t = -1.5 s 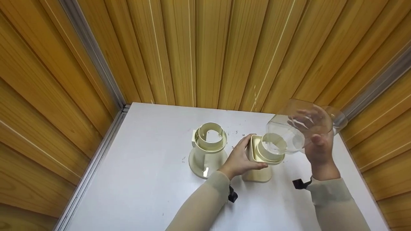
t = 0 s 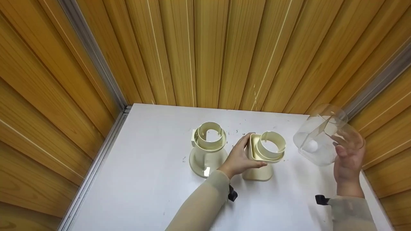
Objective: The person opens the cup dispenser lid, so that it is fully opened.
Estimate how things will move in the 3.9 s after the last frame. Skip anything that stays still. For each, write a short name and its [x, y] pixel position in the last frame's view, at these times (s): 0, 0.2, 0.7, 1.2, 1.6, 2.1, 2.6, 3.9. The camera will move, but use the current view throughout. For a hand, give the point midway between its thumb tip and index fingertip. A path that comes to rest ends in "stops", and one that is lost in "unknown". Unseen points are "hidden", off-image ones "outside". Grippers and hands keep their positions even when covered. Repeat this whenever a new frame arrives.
clear square plastic container: [331, 142] [329, 145] [324, 150] [316, 155] [312, 156] [310, 156] stops
right hand: [346, 139] [345, 143] [338, 148] [329, 153] [325, 154] stops

